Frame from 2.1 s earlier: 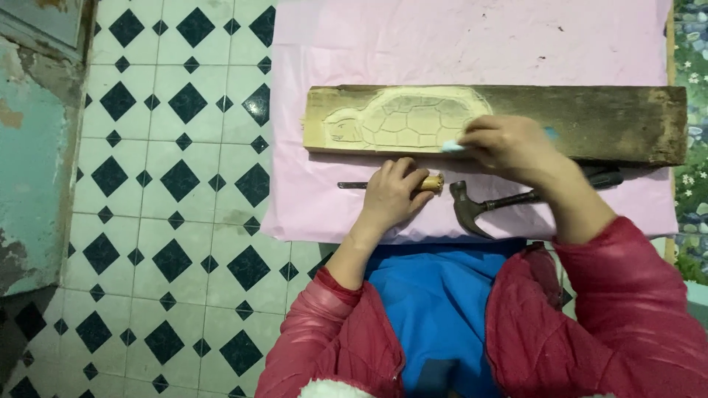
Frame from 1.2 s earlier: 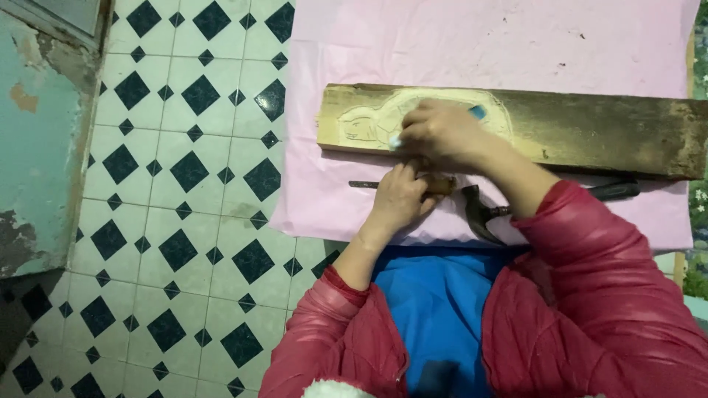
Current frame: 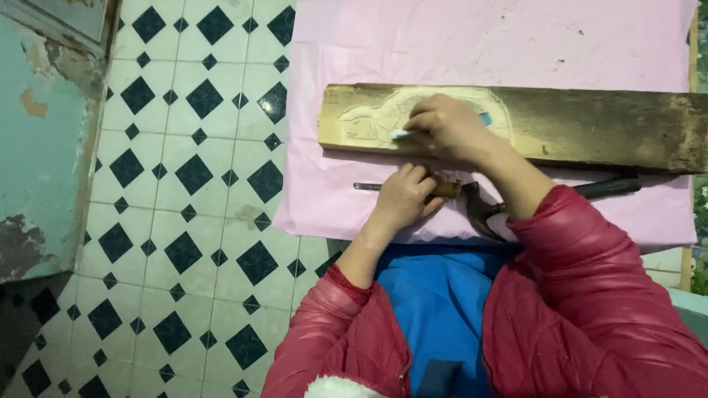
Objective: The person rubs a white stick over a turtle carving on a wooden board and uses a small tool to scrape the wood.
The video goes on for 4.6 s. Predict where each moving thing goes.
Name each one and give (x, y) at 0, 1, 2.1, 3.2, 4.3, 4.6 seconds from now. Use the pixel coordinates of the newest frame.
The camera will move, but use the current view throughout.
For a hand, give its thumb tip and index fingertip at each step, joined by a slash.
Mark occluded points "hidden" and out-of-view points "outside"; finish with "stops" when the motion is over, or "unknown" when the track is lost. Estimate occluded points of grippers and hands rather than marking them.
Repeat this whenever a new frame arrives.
white and blue brush: (440, 127) (412, 108) (441, 101) (457, 109) (470, 123) (468, 131)
right hand: (410, 139)/(410, 132) (383, 119)/(378, 113) (410, 107)/(406, 97) (430, 112)/(427, 104) (441, 124)/(441, 114) (441, 133)/(437, 123)

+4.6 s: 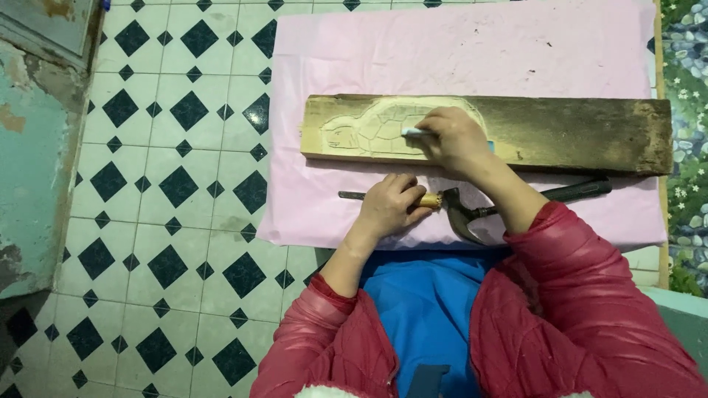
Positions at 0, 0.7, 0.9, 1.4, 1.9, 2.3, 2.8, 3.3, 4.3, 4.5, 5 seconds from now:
white and blue brush: (447, 138) (460, 151) (474, 139) (478, 133) (478, 112) (503, 135) (492, 155) (488, 163) (483, 155) (468, 153) (459, 140)
right hand: (421, 141)/(417, 131) (438, 157)/(433, 147) (455, 142)/(452, 134) (457, 140)/(453, 129) (457, 113)/(454, 103) (483, 136)/(479, 124) (473, 157)/(467, 148) (468, 165)/(464, 158) (456, 154)/(455, 148) (439, 156)/(439, 147) (432, 144)/(430, 134)

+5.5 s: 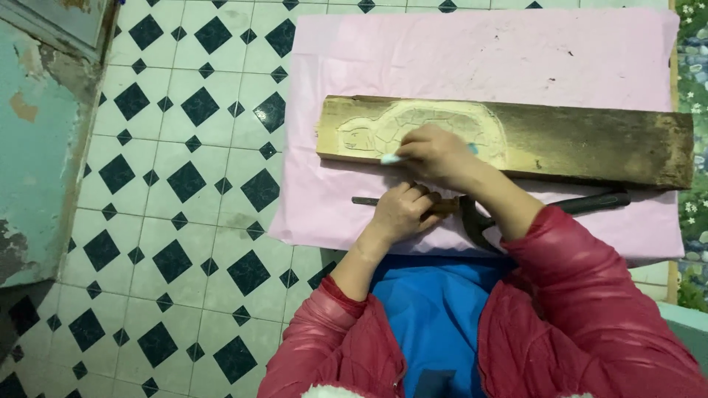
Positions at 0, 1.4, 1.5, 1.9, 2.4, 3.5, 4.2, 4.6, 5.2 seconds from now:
white and blue brush: (429, 154) (425, 147) (417, 152) (414, 144) (430, 119) (410, 122) (505, 149) (527, 152) (700, 183)
left hand: (441, 217)/(432, 200) (440, 214)/(430, 200) (442, 215)/(434, 200) (444, 214)/(433, 198) (445, 214)/(435, 199) (441, 212)/(435, 193) (443, 211)/(434, 185) (441, 210)/(435, 187) (342, 138)/(310, 122)
right hand: (400, 163)/(398, 156) (389, 171)/(400, 170) (388, 174)/(396, 172) (384, 165)/(385, 156) (403, 126)/(402, 118) (381, 128)/(378, 121) (484, 156)/(478, 146) (509, 157)/(507, 145) (700, 169)/outside

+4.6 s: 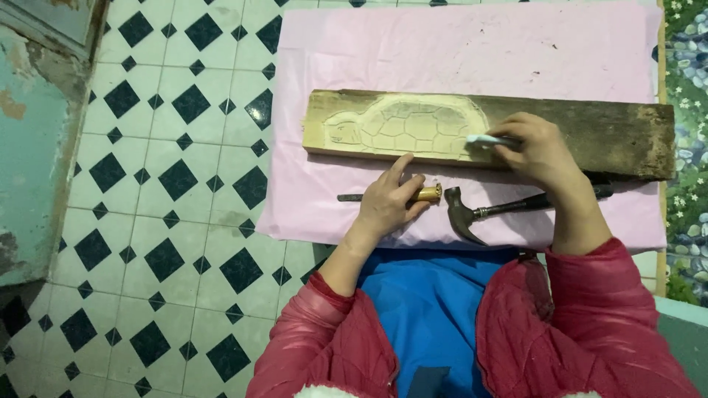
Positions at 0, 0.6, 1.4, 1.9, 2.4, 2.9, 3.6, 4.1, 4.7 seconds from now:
white and blue brush: (511, 143) (682, 172) (653, 171) (504, 149) (427, 120) (419, 110) (384, 130) (382, 140) (420, 141)
left hand: (427, 202)/(421, 178) (327, 130)/(296, 115) (316, 139)/(306, 127) (347, 154)/(320, 137) (409, 183)/(381, 152) (403, 196)/(387, 182) (402, 203)/(392, 185) (396, 204)/(393, 185) (405, 201)/(395, 187)
right hand: (495, 148)/(492, 136) (682, 159)/(700, 149) (652, 155)/(667, 146) (480, 149)/(477, 140) (403, 125)/(399, 116) (394, 115)/(388, 108) (355, 140)/(352, 132) (354, 152)/(353, 149) (388, 161)/(390, 152)

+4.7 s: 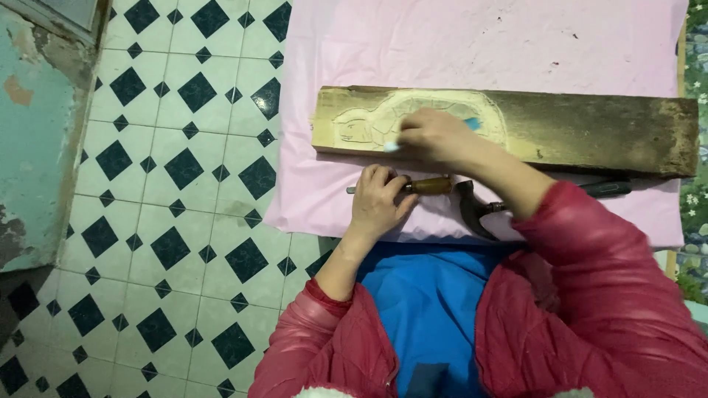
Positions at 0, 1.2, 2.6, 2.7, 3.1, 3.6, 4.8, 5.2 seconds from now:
white and blue brush: (433, 135) (463, 137) (540, 166) (534, 165) (531, 146) (517, 128) (452, 97) (501, 99)
right hand: (399, 154)/(402, 145) (428, 162)/(438, 162) (517, 162)/(514, 156) (509, 166)/(503, 158) (508, 142)/(503, 134) (489, 124)/(489, 117) (413, 99)/(419, 96) (473, 103)/(472, 95)

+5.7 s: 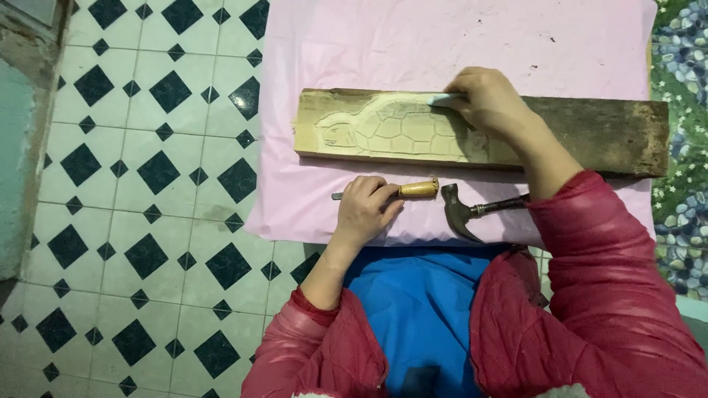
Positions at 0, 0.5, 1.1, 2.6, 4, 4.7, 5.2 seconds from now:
white and blue brush: (473, 102) (452, 99) (407, 105) (458, 139) (527, 163) (521, 192) (524, 181)
chisel with wooden handle: (386, 192) (386, 192) (386, 192) (386, 192) (386, 192) (389, 195) (468, 196)
left hand: (402, 201)/(395, 188) (402, 199)/(394, 188) (401, 199)/(393, 188) (403, 200)/(395, 188) (403, 201)/(397, 186) (418, 200)/(421, 186) (503, 217)/(507, 194)
right hand: (439, 104)/(446, 101) (419, 99)/(421, 94) (380, 116)/(373, 110) (426, 153)/(424, 146) (494, 173)/(489, 161) (487, 203)/(490, 188) (485, 217)/(493, 208)

